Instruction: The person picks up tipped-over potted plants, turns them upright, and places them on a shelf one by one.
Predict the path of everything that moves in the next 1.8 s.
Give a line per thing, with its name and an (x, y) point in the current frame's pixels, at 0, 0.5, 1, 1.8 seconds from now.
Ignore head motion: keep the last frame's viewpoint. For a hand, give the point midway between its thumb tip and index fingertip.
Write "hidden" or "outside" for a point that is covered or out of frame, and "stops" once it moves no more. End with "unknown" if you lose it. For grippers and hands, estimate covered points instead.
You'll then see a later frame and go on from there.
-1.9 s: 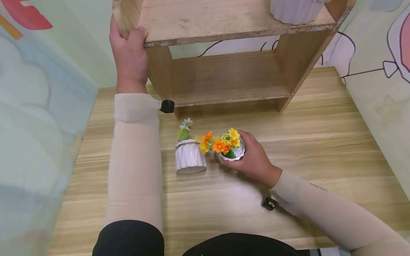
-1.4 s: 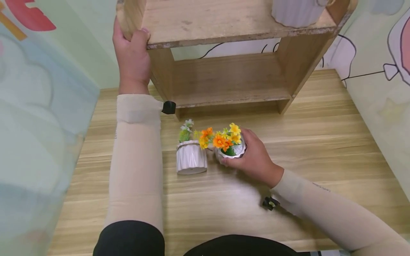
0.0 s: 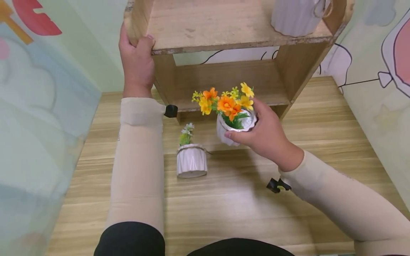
white ribbed pot with orange and yellow flowers: (234, 124) (235, 114) (234, 100) (232, 78)
right hand: (223, 118) (223, 107) (222, 93) (218, 70)

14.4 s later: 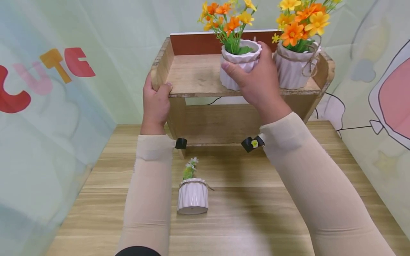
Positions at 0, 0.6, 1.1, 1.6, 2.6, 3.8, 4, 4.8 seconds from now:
right hand: (232, 53) (233, 56) (236, 57) (238, 59) (233, 102) (195, 173) (192, 179) (185, 187)

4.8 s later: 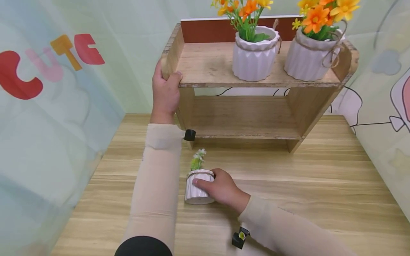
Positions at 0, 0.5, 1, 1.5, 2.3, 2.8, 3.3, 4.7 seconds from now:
white ribbed pot with small white flowers: (200, 186) (205, 177) (204, 177) (203, 180) (204, 181) (204, 180) stops
right hand: (192, 178) (198, 169) (196, 171) (197, 176) (199, 182) (199, 180) (195, 177) (191, 177)

